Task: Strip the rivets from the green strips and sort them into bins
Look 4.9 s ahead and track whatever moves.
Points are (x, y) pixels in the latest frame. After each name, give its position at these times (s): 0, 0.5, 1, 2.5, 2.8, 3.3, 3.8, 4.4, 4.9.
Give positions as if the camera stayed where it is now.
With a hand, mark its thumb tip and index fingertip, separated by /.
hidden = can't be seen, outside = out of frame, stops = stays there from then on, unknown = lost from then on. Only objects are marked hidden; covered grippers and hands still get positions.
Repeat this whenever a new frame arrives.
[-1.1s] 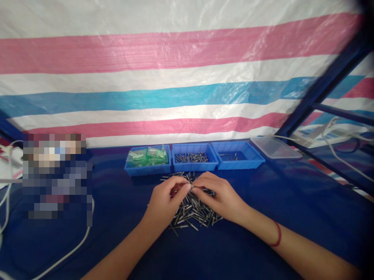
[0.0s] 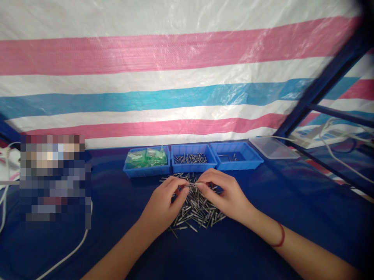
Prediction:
silver rivet: hidden hidden hidden (189, 186) (201, 166) (222, 154) hidden hidden hidden
left hand: (187, 190)/(190, 187) (176, 200)/(175, 201) (179, 197)/(177, 200) (186, 189)/(188, 189) (183, 188)/(184, 185) (180, 204)/(179, 205) (181, 197)/(180, 202) (176, 186)/(176, 189) (187, 188)/(186, 190)
right hand: (201, 184)/(199, 189) (230, 154)/(228, 149) (202, 182)/(198, 181) (197, 188)/(195, 191) (210, 171)/(207, 174) (226, 156)/(224, 153) (196, 188)/(195, 193) (195, 189)/(194, 192) (194, 184)/(195, 189)

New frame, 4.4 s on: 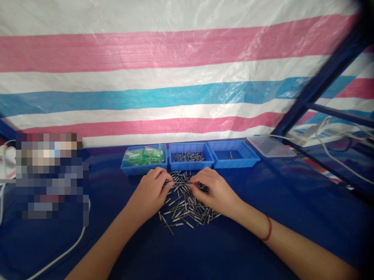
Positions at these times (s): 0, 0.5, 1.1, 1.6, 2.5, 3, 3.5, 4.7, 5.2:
pile of metal rivets: (187, 201) (187, 201) (187, 201) (187, 201) (192, 200) (194, 193) (193, 195) (189, 195) (189, 195)
silver rivet: hidden (187, 183) (188, 182) (213, 149) hidden hidden hidden hidden hidden
silver rivet: hidden hidden hidden hidden hidden hidden (199, 181) (188, 181) (189, 181)
left hand: (173, 183)/(173, 186) (183, 186)/(183, 188) (183, 187)/(185, 188) (183, 186)/(183, 178) (193, 228)/(186, 183) (201, 196)/(193, 172) (194, 190)/(192, 177) (185, 181)/(188, 181) (185, 182)/(189, 180)
right hand: (191, 187)/(191, 190) (191, 182)/(191, 186) (192, 183)/(190, 185) (219, 155)/(216, 157) (207, 212)/(202, 191) (199, 188)/(199, 192) (195, 184)/(196, 190) (191, 187)/(190, 193) (192, 186)/(190, 188)

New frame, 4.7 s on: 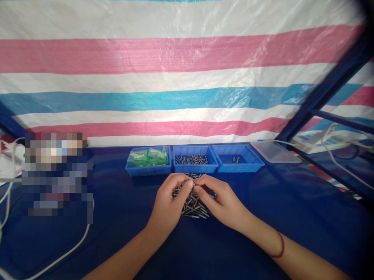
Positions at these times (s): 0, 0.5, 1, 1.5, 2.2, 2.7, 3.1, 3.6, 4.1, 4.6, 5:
silver rivet: hidden hidden hidden hidden hidden hidden (192, 185) (194, 186) (193, 183) (212, 159) hidden
left hand: (190, 183)/(192, 184) (190, 184)/(194, 182) (191, 184)/(193, 183) (196, 216)/(195, 203) (192, 207)/(189, 207) (189, 193)/(191, 190) (189, 186)/(190, 178) (191, 187)/(191, 188) (189, 184)/(191, 184) (189, 193)/(190, 192) (189, 213)/(187, 211)
right hand: (196, 189)/(195, 195) (197, 188)/(194, 190) (203, 184)/(201, 185) (229, 153)/(230, 147) (207, 176)/(203, 174) (197, 190)/(195, 187) (192, 194)/(189, 200) (192, 193)/(189, 195) (196, 187)/(197, 188) (220, 161)/(219, 165) (230, 152)/(230, 149)

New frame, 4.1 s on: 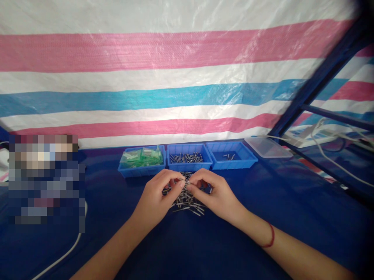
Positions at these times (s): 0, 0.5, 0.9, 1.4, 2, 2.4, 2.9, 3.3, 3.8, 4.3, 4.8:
silver rivet: (186, 182) (206, 158) hidden hidden hidden hidden hidden hidden hidden hidden hidden
silver rivet: hidden hidden hidden (186, 188) (187, 184) (187, 183) (189, 180) (224, 151) hidden hidden hidden
left hand: (182, 184)/(184, 184) (183, 193)/(185, 191) (184, 212)/(182, 211) (185, 194)/(184, 196) (184, 185)/(185, 185) (184, 185)/(184, 184) (183, 185)/(185, 184) (185, 194)/(186, 189) (185, 198)/(186, 195) (180, 191)/(184, 190) (182, 188)/(185, 191)
right hand: (190, 186)/(191, 187) (213, 160)/(212, 163) (223, 150)/(223, 146) (191, 192)/(188, 192) (189, 189)/(187, 195) (190, 189)/(187, 193) (194, 185)/(193, 186) (226, 150)/(224, 151) (213, 158)/(210, 156) (194, 183)/(193, 187) (189, 191)/(186, 194)

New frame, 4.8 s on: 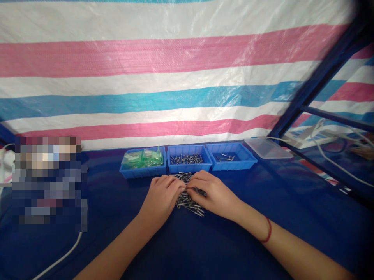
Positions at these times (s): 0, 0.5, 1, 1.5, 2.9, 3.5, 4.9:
silver rivet: (186, 187) (187, 186) (187, 184) (189, 180) hidden hidden hidden
left hand: (183, 189)/(185, 191) (184, 187)/(184, 186) (183, 185)/(184, 184) (180, 182)/(183, 182) (184, 194)/(184, 198) (184, 186)/(186, 189) (182, 185)/(183, 186)
right hand: (189, 192)/(187, 195) (188, 191)/(187, 197) (191, 188)/(189, 191) (194, 183)/(194, 184) (202, 173)/(199, 176) (187, 194)/(192, 204) (194, 184)/(193, 185)

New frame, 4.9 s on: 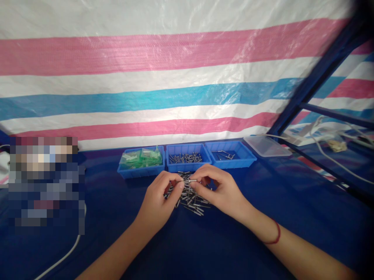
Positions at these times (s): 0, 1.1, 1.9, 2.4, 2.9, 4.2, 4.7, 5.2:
left hand: (181, 185)/(183, 186) (187, 192)/(188, 191) (185, 188)/(186, 188) (188, 190)/(191, 193) (182, 185)/(184, 184) (179, 183)/(180, 185) (183, 186)/(184, 187) (184, 186)/(187, 189)
right hand: (193, 184)/(192, 185) (200, 172)/(197, 174) (192, 180)/(193, 184) (191, 184)/(191, 188) (191, 184)/(188, 186) (189, 186)/(188, 188) (192, 181)/(193, 187) (192, 182)/(191, 186)

